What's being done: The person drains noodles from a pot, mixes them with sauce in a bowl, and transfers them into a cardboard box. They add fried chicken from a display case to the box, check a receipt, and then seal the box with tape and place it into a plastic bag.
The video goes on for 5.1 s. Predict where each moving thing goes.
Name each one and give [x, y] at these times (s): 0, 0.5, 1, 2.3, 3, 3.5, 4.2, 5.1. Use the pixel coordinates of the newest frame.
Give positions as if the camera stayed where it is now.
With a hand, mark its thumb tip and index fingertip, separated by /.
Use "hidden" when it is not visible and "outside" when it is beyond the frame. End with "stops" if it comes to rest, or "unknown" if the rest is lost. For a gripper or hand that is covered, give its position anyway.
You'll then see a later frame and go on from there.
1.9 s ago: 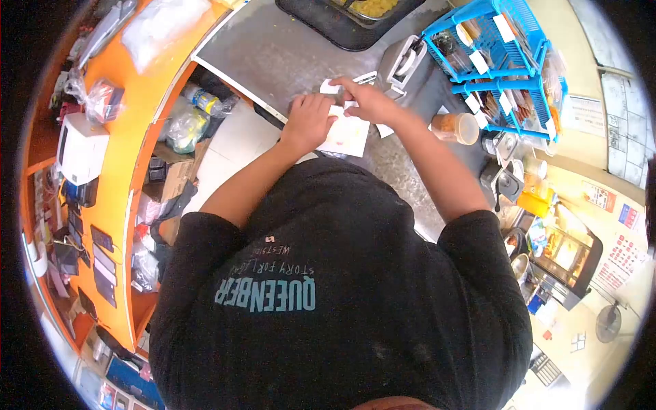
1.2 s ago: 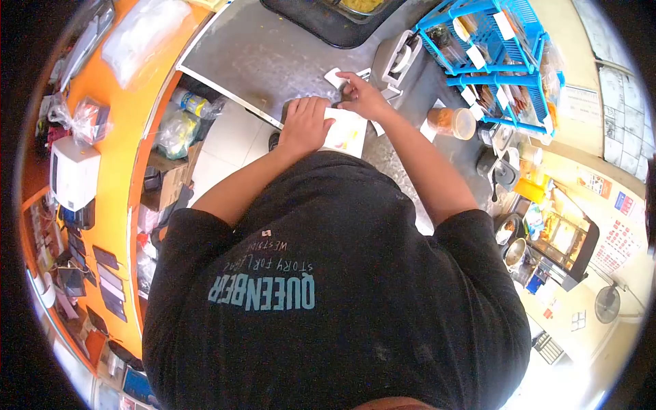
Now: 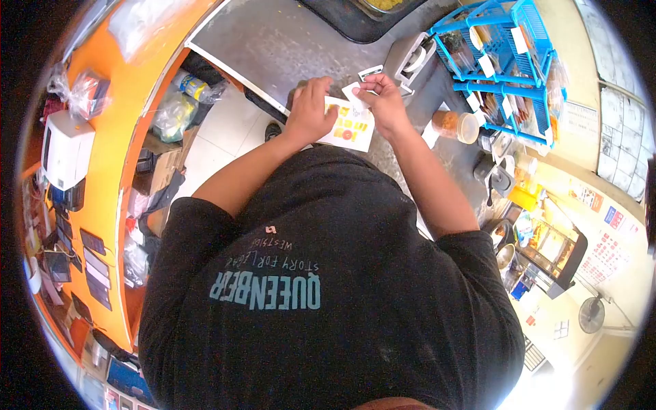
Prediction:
white cardboard food box with yellow print: [347, 125] [345, 125] [343, 124] [346, 118] [366, 134] [367, 128] [368, 131] [361, 139]
small white sticker label: [355, 95] [351, 94] [346, 96] [335, 91] [329, 92] hidden hidden hidden
left hand: [334, 106]/[331, 81] [324, 104]/[330, 80] [323, 104]/[330, 80] [325, 101]/[329, 77] [327, 102]/[335, 90] [326, 103]/[335, 92] [326, 102]/[335, 92] [325, 102]/[333, 98]
right hand: [354, 92]/[362, 82] [350, 91]/[352, 84] [355, 103]/[355, 96] [336, 96]/[362, 73] [351, 99]/[341, 88] [340, 100]/[333, 98] [340, 97]/[337, 100] [345, 100]/[344, 99]

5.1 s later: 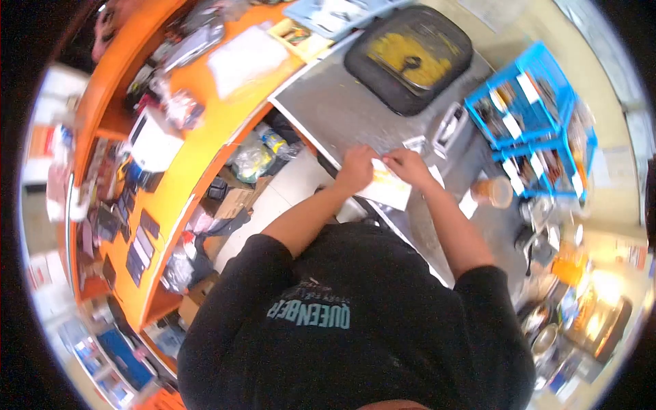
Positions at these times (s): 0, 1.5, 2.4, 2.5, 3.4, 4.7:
bagged orange food box with receipt: [183, 110] [183, 59] [134, 2] [140, 3] hidden hidden
clear plastic bag: [246, 59] [246, 59] [246, 59] [246, 59] [247, 61] [253, 10]
left hand: [369, 162]/[376, 159] [180, 63]/[183, 47] [148, 103]/[143, 92] [140, 113]/[135, 104] [239, 67]/[241, 65] outside
right hand: [386, 162]/[387, 162] [226, 47]/[233, 53] outside outside [285, 99]/[290, 102] [234, 9]/[236, 3]

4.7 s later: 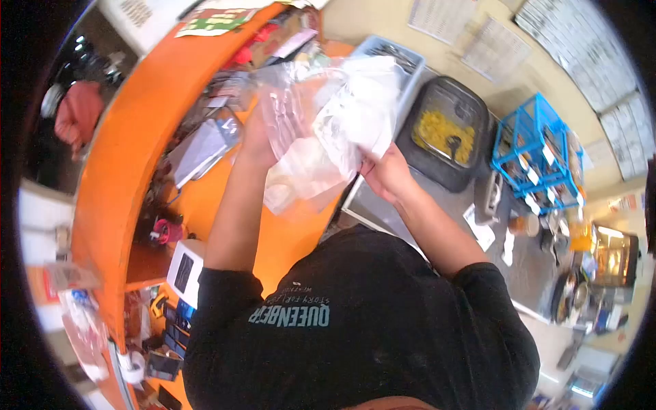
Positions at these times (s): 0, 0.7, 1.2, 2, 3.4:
white cardboard food box with yellow print: [484, 237] [484, 237] [484, 237] [484, 237] [467, 259]
clear plastic bag: [328, 118] [438, 233] [492, 292] [503, 289] [487, 261]
left hand: [291, 94]/[311, 90] [420, 233]/[426, 218] [507, 261]/[508, 263] [485, 294]/[485, 293] [488, 259]/[478, 256]
right hand: [360, 140]/[351, 126] [443, 229]/[428, 240] [492, 294]/[493, 288] [493, 308]/[498, 295] [501, 284]/[498, 265]

